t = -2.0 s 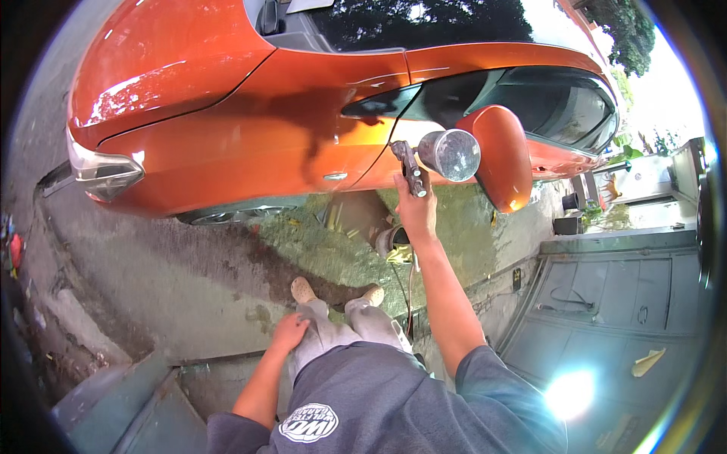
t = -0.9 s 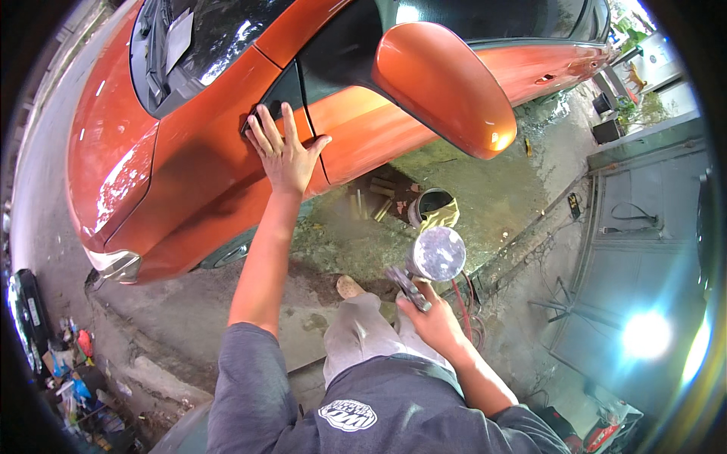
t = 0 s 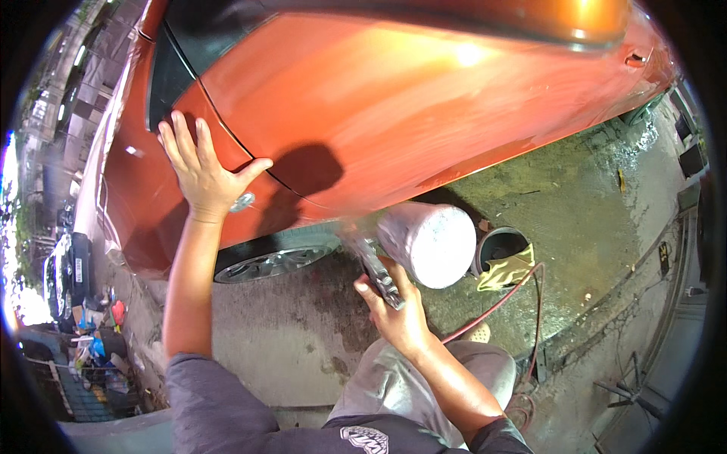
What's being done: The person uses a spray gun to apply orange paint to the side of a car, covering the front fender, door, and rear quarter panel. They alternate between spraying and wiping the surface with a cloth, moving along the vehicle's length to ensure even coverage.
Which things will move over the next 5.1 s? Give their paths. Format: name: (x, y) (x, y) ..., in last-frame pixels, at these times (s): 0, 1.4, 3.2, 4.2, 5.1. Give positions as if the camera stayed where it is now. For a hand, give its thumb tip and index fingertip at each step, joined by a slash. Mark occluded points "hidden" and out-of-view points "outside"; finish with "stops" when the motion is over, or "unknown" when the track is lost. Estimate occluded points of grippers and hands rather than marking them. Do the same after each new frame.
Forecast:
paint spray gun with cup: (400, 255) (389, 226) (489, 252) (443, 312) (425, 304)
yellow wiping cloth: (507, 270) (507, 270) (507, 270) (527, 259) (497, 300)
left hand: (268, 160)/(198, 115) (257, 168)/(225, 129) (332, 227)/(307, 191) (518, 272)/(521, 267) (452, 276)/(466, 271)
right hand: (357, 286)/(374, 261) (371, 244)/(378, 238) (490, 278)/(498, 262) (452, 320)/(459, 307) (487, 302)/(486, 295)

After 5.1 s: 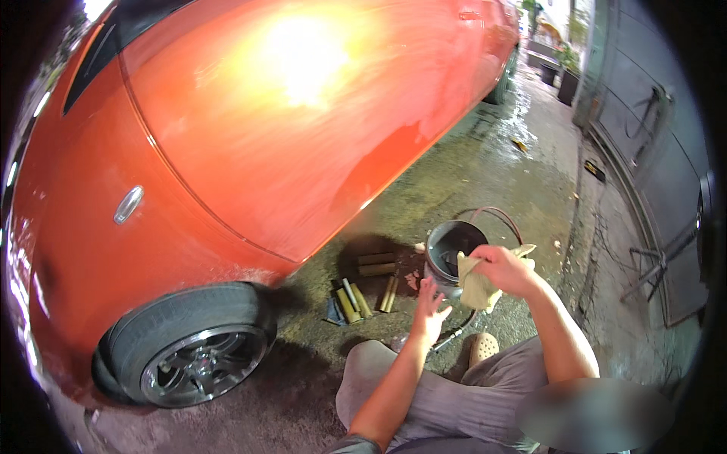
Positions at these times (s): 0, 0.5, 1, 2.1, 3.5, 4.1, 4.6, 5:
yellow wiping cloth: (484, 281) (432, 276) (429, 275) (131, 62) (395, 50) (402, 29) (445, 63) (420, 138)
left hand: (421, 283)/(433, 278) (418, 282)/(422, 270) (407, 283)/(420, 270) (156, 52)/(145, 37) (402, 67)/(404, 47) (388, 45)/(394, 18) (456, 77)/(456, 59) (422, 151)/(428, 145)
right hand: (476, 269)/(470, 267) (450, 244)/(432, 254) (436, 288)/(430, 271) (412, 291)/(408, 248) (445, 275)/(439, 271) (435, 243)/(431, 242) (466, 214)/(464, 213) (477, 228)/(474, 224)

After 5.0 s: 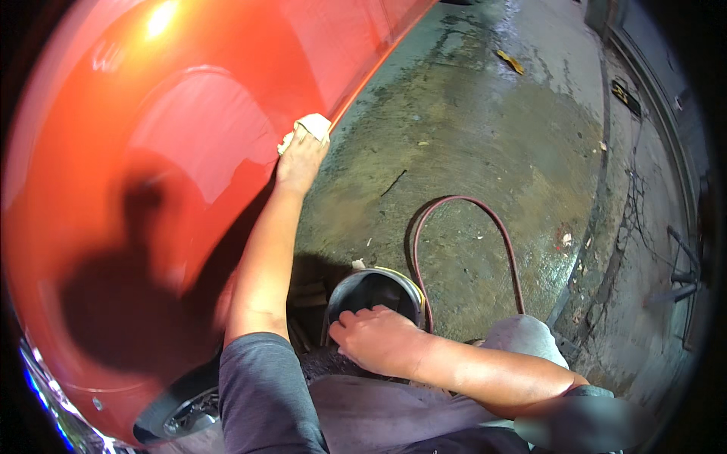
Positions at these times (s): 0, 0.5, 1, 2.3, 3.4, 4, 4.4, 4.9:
yellow wiping cloth: (307, 132) (227, 300) (272, 141) (381, 223) outside outside outside outside
left hand: (311, 156)/(324, 137) (239, 310)/(244, 292) (279, 164)/(290, 136) (365, 199)/(352, 159) (331, 306)/(342, 305) (329, 308)/(335, 318) (334, 313)/(337, 323) (329, 320)/(332, 326)
right hand: (349, 348)/(351, 333) (349, 343)/(350, 329) (338, 349)/(340, 335) (398, 184)/(369, 190) outside outside outside outside

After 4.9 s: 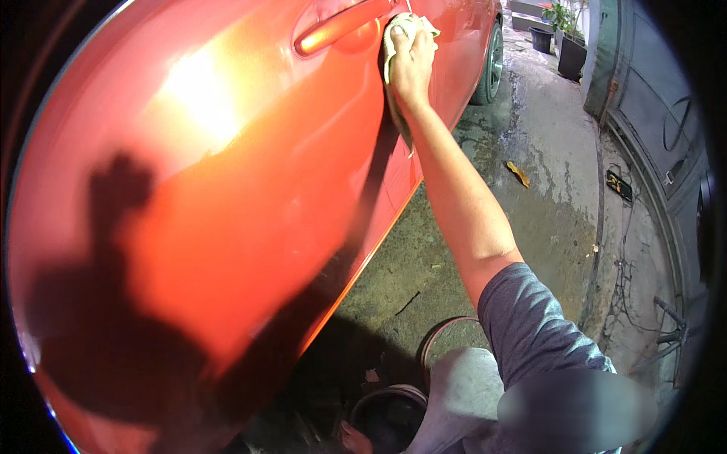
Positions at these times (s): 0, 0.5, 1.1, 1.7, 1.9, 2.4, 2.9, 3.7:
yellow wiping cloth: (404, 51) (411, 171) (345, 279) (375, 153) (368, 193) (372, 176) (214, 237) (414, 68)
right hand: (389, 37)/(408, 25) (417, 151)/(421, 150) (359, 253)/(371, 249) (356, 160)/(382, 134) (358, 193)/(377, 185) (355, 169)/(377, 145) (196, 263)/(153, 226) (407, 44)/(407, 27)

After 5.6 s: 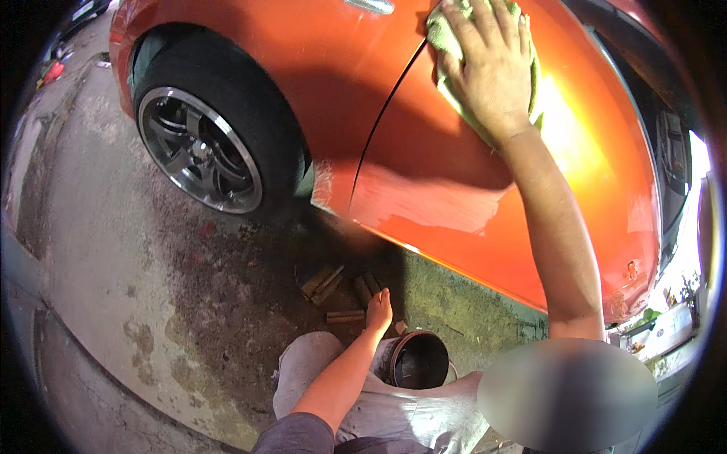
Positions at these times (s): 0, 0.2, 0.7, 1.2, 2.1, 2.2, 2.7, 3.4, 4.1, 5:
paint spray gun with cup: hidden hidden hidden hidden hidden hidden hidden hidden (267, 349) (380, 349)
yellow wiping cloth: (483, 62) (416, 132) (395, 253) (490, 321) (456, 322) (459, 321) (511, 334) (470, 334) (418, 349) (436, 352)
left hand: (385, 289)/(385, 294) (378, 286)/(380, 294) (384, 304)/(385, 307) (415, 318)/(403, 314) (418, 322)/(416, 308) (422, 316)/(421, 301) (532, 345)/(534, 321) (411, 322)/(406, 310) (284, 361)/(258, 364) (389, 354)/(379, 349)
right hand: (452, 40)/outside (383, 145)/(361, 120) (370, 259)/(364, 252) (505, 311)/(505, 303) (498, 313)/(486, 308) (490, 313)/(481, 312) (483, 333)/(499, 306) (470, 339)/(472, 323) (421, 348)/(427, 325) (407, 400)/(400, 361)

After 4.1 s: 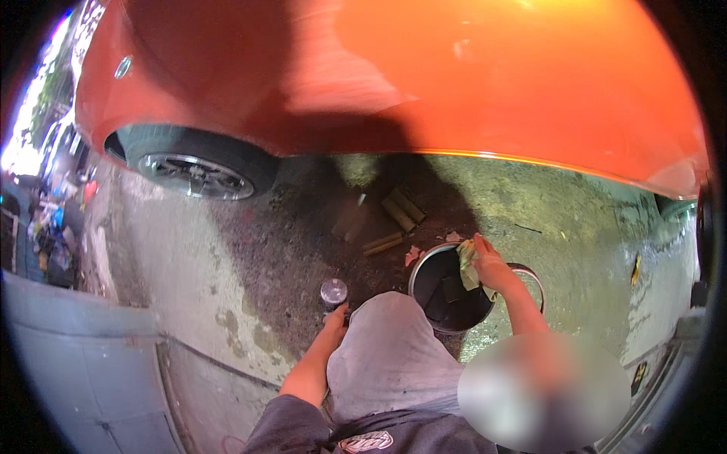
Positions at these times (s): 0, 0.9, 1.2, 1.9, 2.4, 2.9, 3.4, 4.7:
paint spray gun with cup: (333, 297) (366, 279) (472, 247) (518, 186) (569, 200) (607, 208) (639, 207) (567, 189)
left hand: (347, 305)/(332, 313) (376, 284)/(373, 278) (472, 259)/(452, 226) (430, 249)/(413, 240) (419, 247)/(406, 245) (422, 249)/(407, 245) (425, 251)/(411, 247) (433, 251)/(415, 246)
right hand: (474, 264)/(477, 233) (401, 340)/(399, 291) (444, 285)/(445, 253) (498, 206)/(505, 195) (543, 200)/(544, 206) (589, 202)/(589, 208) (620, 202)/(622, 209) (542, 201)/(551, 202)

